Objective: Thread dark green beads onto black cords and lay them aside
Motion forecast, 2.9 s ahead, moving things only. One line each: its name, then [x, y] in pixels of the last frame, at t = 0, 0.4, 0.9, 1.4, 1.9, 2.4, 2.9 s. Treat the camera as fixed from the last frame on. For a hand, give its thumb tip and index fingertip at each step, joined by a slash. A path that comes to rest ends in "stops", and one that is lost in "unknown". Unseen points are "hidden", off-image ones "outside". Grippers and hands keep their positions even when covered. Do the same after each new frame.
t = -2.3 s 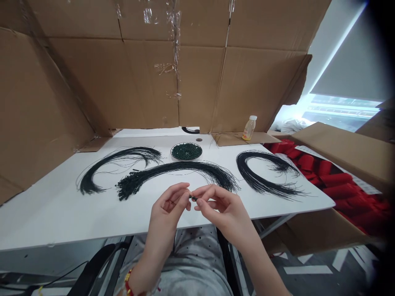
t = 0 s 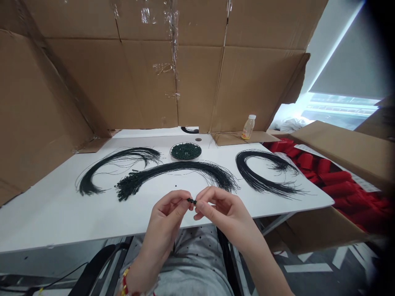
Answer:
right hand: [196, 204]/[200, 213] [197, 204]/[200, 213] [195, 205]/[206, 215] [199, 205]/[209, 218] [201, 208]/[209, 223] [202, 208]/[206, 217] [200, 209]/[205, 213]

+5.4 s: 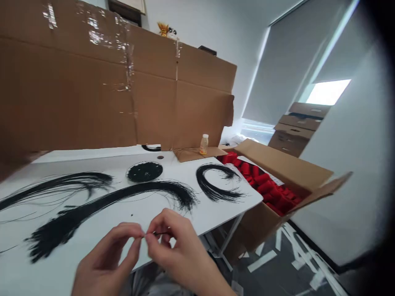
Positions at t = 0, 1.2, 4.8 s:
right hand: [146, 243]/[149, 242] [149, 238]/[150, 243] [150, 234]/[150, 235]

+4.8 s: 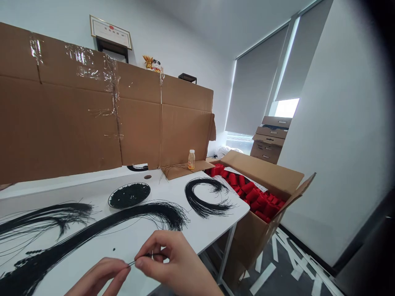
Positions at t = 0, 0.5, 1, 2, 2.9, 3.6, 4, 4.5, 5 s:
black cord with dark green beads: [133, 263] [132, 267] [135, 274] [166, 234] [153, 246] [136, 258] [140, 259] [139, 262] [138, 262]
small dark green bead: [114, 249] [114, 249] [114, 249] hidden hidden [128, 258] [132, 261] hidden hidden
right hand: [136, 268]/[136, 269] [132, 277]/[131, 279] [137, 284]/[139, 282] [169, 230]/[170, 238] [156, 244]/[155, 252] [137, 261]/[144, 266] [141, 266]/[149, 270] [142, 270]/[150, 273] [143, 271]/[153, 276]

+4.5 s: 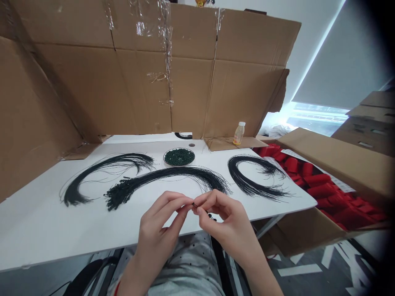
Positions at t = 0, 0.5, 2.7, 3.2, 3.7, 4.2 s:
left hand: [184, 205]/[195, 206] [188, 206]/[193, 206] [185, 204]/[179, 200] [186, 201]/[184, 202] [188, 203]/[187, 204] [188, 204]/[188, 206]

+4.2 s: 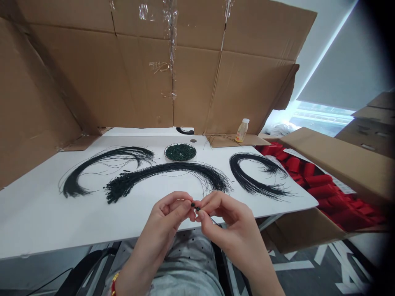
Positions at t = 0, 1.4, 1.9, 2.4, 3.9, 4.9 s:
right hand: [199, 215]/[205, 222] [198, 214]/[206, 213] [199, 214]/[206, 213] [202, 212]/[207, 215] [200, 207]/[201, 215] [197, 208]/[193, 206]

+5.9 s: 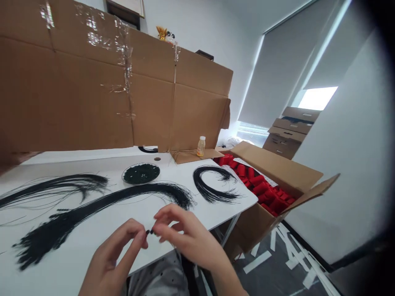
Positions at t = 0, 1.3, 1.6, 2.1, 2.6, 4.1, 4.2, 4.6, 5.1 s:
black cord with dark green beads: [151, 232] [43, 274] [10, 285] [24, 286] [20, 288] [95, 204] [103, 200] [121, 196] hidden
right hand: [155, 229]/[154, 225] [70, 269]/[96, 265] outside/[44, 285] [40, 283]/[53, 282] [36, 281]/[48, 278] [156, 217]/[161, 224] [166, 201]/[172, 209] [163, 189]/[165, 187] [60, 234]/[62, 228]

